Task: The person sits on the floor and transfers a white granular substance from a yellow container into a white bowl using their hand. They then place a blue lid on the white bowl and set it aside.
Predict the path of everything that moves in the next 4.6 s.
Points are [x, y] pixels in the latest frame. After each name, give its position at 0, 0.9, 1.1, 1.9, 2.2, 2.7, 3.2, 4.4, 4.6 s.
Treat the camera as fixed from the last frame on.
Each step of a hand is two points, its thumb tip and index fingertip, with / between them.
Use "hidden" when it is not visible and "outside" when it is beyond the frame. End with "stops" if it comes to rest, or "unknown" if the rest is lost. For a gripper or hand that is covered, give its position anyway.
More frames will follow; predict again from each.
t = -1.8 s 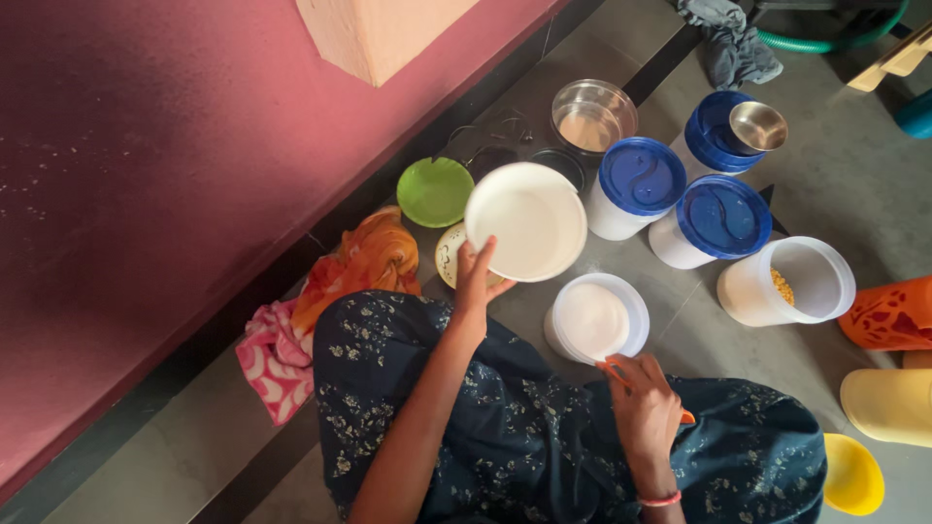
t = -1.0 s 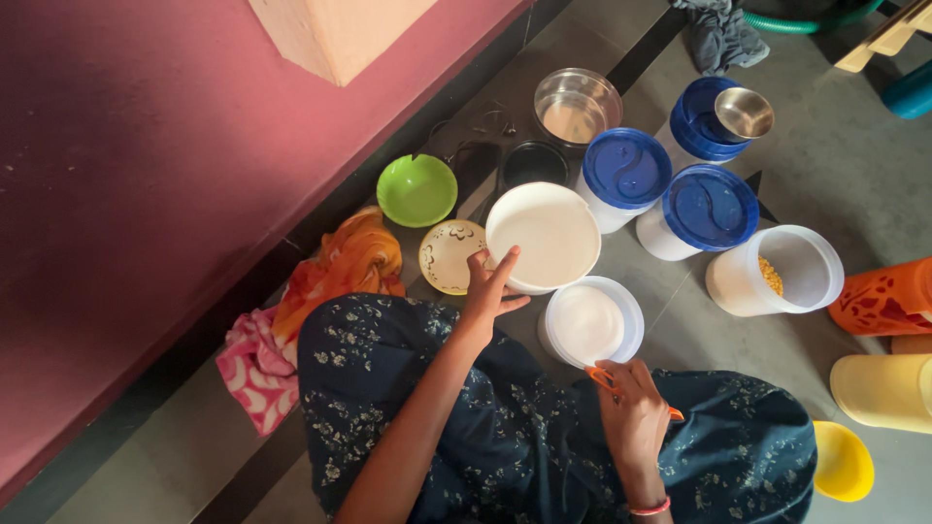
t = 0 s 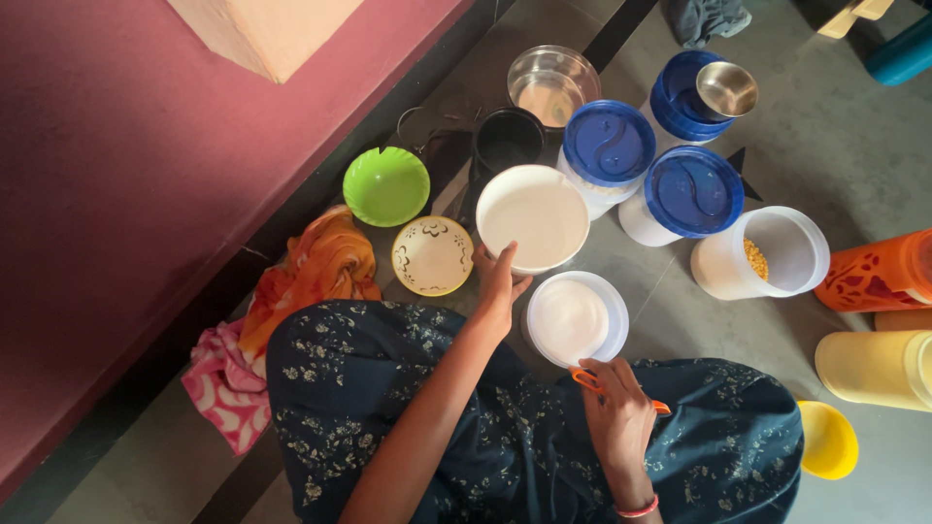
orange plastic spoon: [591, 384] [591, 388] [612, 377] [529, 255] [541, 243] stops
blue lid: [695, 191] [695, 191] [695, 191] [695, 191] [695, 191] [695, 191] [695, 191] [668, 342] [609, 331]
left hand: [514, 246]/[489, 241] [510, 258]/[478, 245] [508, 271]/[478, 254] [461, 263]/[464, 249] [519, 326]/[500, 285] [597, 446]/[564, 375] [517, 352]/[474, 304] [544, 395]/[520, 327] [542, 397]/[519, 327]
right hand: [578, 375]/[585, 362] [581, 381]/[585, 365] [585, 374]/[607, 348] [555, 237]/[557, 228] [551, 360]/[582, 317] [581, 414]/[669, 388] [775, 424]/[910, 454] [708, 344]/[706, 332] [644, 324]/[634, 317]

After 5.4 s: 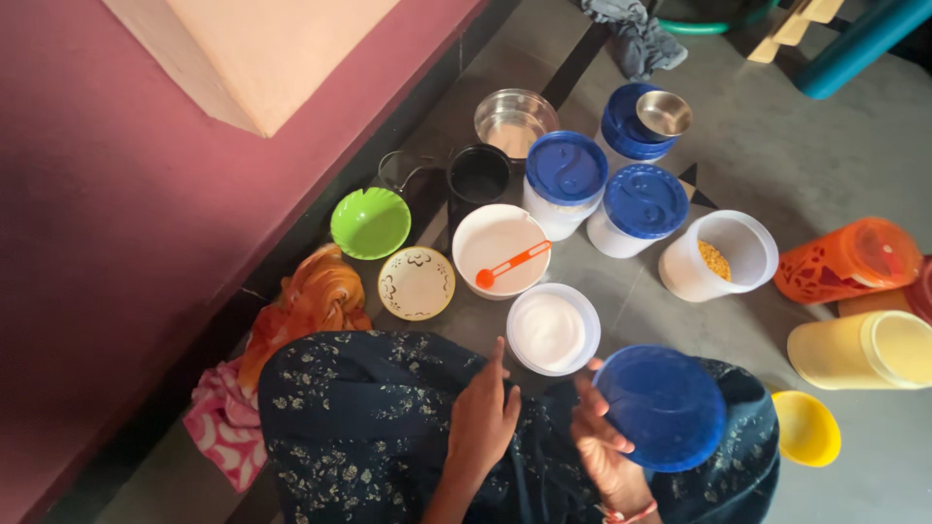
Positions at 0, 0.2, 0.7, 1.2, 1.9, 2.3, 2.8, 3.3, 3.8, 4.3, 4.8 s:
orange plastic spoon: [513, 263] [513, 263] [513, 263] [513, 263] [509, 271] [574, 271] [542, 321] [539, 319] [542, 313] [546, 315] [552, 328]
blue lid: [660, 408] [628, 416] [594, 416] [488, 348] [474, 334] [465, 335] [465, 335] [468, 337] [471, 335] [484, 331] [496, 306]
left hand: [517, 389]/[495, 337] [508, 375]/[504, 347] [533, 395]/[543, 381] [456, 360]/[473, 351] [439, 364]/[446, 340] [437, 368]/[439, 343] [439, 364]/[444, 343] [439, 363]/[444, 342] [442, 363]/[446, 342] [448, 361]/[456, 336] [460, 337]/[489, 315]
right hand: [620, 382]/[592, 368] [588, 399]/[561, 389] [562, 400]/[531, 418] [542, 422]/[513, 412] [526, 275]/[517, 264] [606, 286]/[602, 274] [569, 339]/[553, 328] [570, 339]/[547, 327] [560, 312]/[549, 310] [569, 315]/[556, 310] [579, 339]/[566, 329]

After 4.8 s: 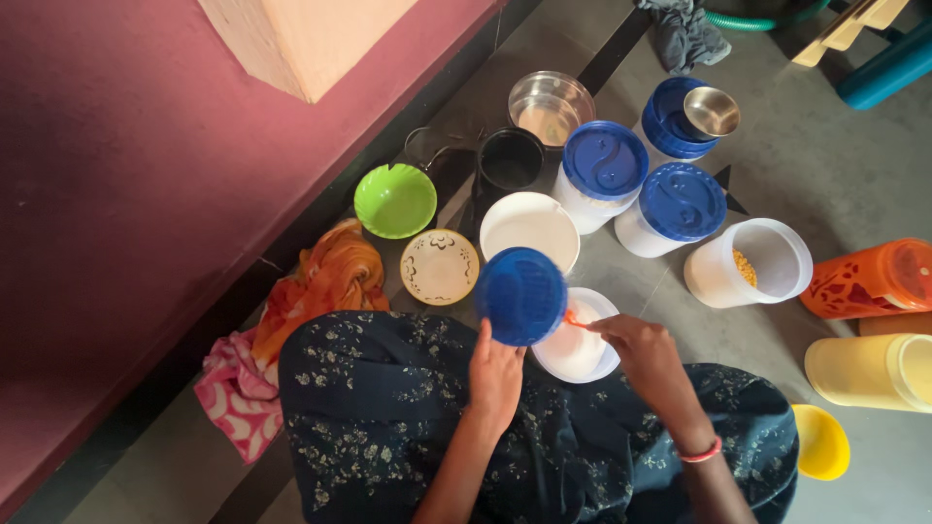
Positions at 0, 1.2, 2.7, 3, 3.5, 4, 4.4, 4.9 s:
orange plastic spoon: [580, 323] [608, 359] [601, 373] [602, 370] [604, 366] [605, 362] [602, 357] [598, 349]
translucent container of white powder: [578, 339] [615, 373] [611, 383] [609, 385] [601, 384] [600, 375] [595, 388] [583, 351]
blue lid: [521, 295] [556, 317] [560, 327] [560, 327] [561, 328] [548, 319] [560, 328] [637, 349]
left hand: [482, 324]/[512, 304] [518, 318]/[554, 312] [523, 317]/[549, 314] [525, 317]/[550, 314] [522, 317]/[546, 313] [510, 313]/[535, 307] [512, 318]/[533, 312] [500, 305]/[527, 320]
right hand: [605, 336]/[593, 324] [647, 391]/[623, 365] [641, 390]/[619, 374] [605, 387]/[580, 372] [602, 388]/[592, 371] [621, 375]/[623, 358] [604, 356]/[600, 329] [622, 404]/[656, 372]

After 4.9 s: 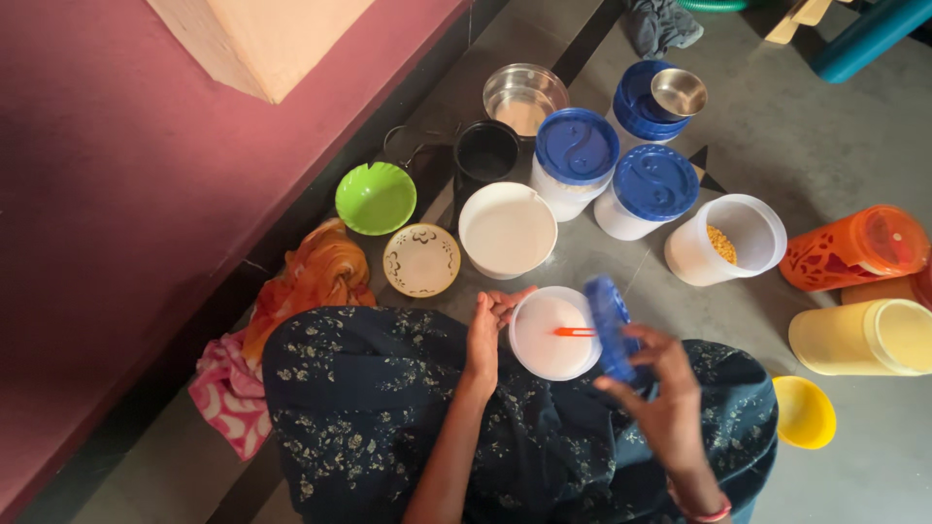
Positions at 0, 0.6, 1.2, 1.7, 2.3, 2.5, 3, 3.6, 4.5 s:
blue lid: [612, 329] [562, 333] [557, 330] [557, 329] [558, 329] [557, 330] [558, 331] stops
left hand: [479, 295]/[507, 309] [523, 309]/[523, 294] [529, 311]/[532, 293] [529, 311]/[533, 293] [530, 310]/[532, 288] [530, 309]/[536, 290] [529, 307]/[538, 291] [530, 312]/[546, 295] [495, 299]/[533, 281]
right hand: [600, 384]/[631, 350] [552, 389]/[568, 366] [526, 374]/[533, 297] [529, 372]/[535, 301] [529, 373]/[534, 302] [528, 373]/[533, 302] [524, 370]/[533, 300] [517, 365]/[541, 299] [529, 385]/[516, 324]

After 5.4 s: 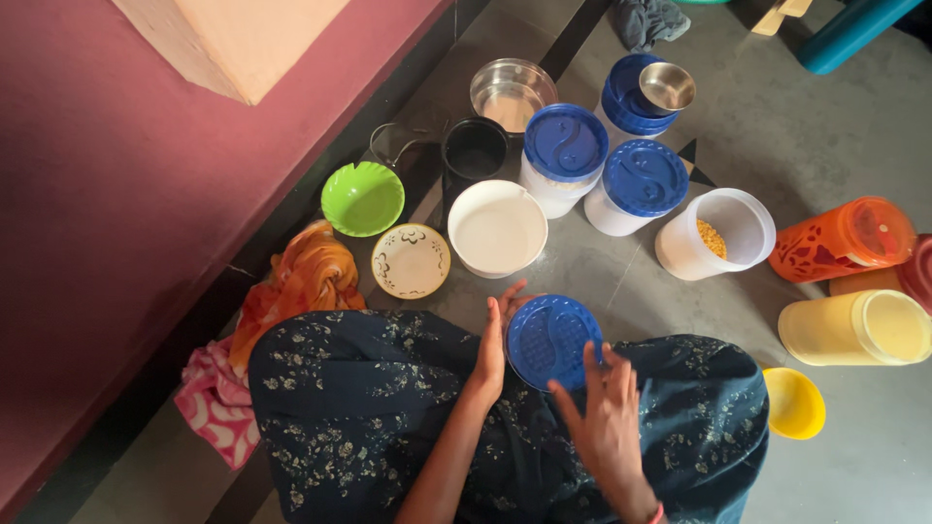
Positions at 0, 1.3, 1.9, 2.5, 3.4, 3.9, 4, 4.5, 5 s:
right hand: [551, 383]/[590, 341] [512, 379]/[522, 305] [503, 344]/[535, 295] [518, 382]/[511, 317] [515, 381]/[511, 325] [519, 392]/[506, 319] [524, 393]/[507, 324] [514, 374]/[516, 310] [522, 379]/[520, 306]

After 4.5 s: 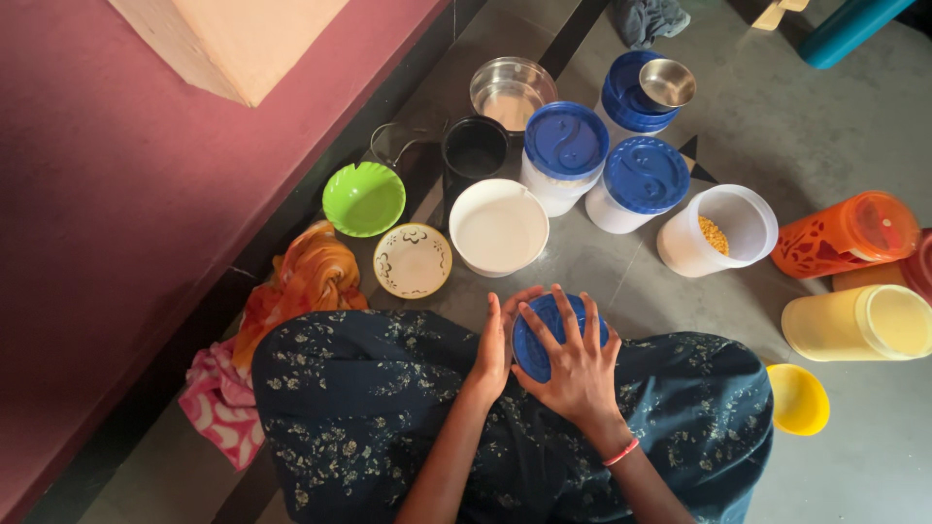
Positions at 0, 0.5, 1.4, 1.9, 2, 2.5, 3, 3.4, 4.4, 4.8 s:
translucent container of white powder: [549, 342] [545, 343] [646, 276] [651, 291] stops
blue lid: [559, 338] [555, 341] [680, 262] [687, 283] stops
yellow container: [859, 323] [859, 323] [859, 323] [859, 323] [852, 335] [888, 341] [589, 423] [565, 420] [566, 409] [554, 405]
small light blue scoop: hidden hidden hidden hidden hidden hidden [583, 394] [562, 397] [585, 412] [587, 398]
left hand: [487, 293]/[541, 289] [486, 292]/[535, 286] [490, 297]/[529, 291] [513, 305]/[529, 300] [513, 307]/[527, 301] [520, 314]/[530, 306] [509, 331]/[572, 317] [489, 335]/[559, 301] [507, 331]/[565, 307] [498, 328]/[554, 301]
right hand: [519, 372]/[522, 308] [527, 377]/[526, 304] [634, 290]/[666, 235] [830, 347]/[883, 334] [839, 353]/[872, 343] [892, 388]/[908, 380] [606, 452]/[601, 441] [638, 448]/[636, 422] [599, 431]/[589, 404] [597, 434]/[610, 395]

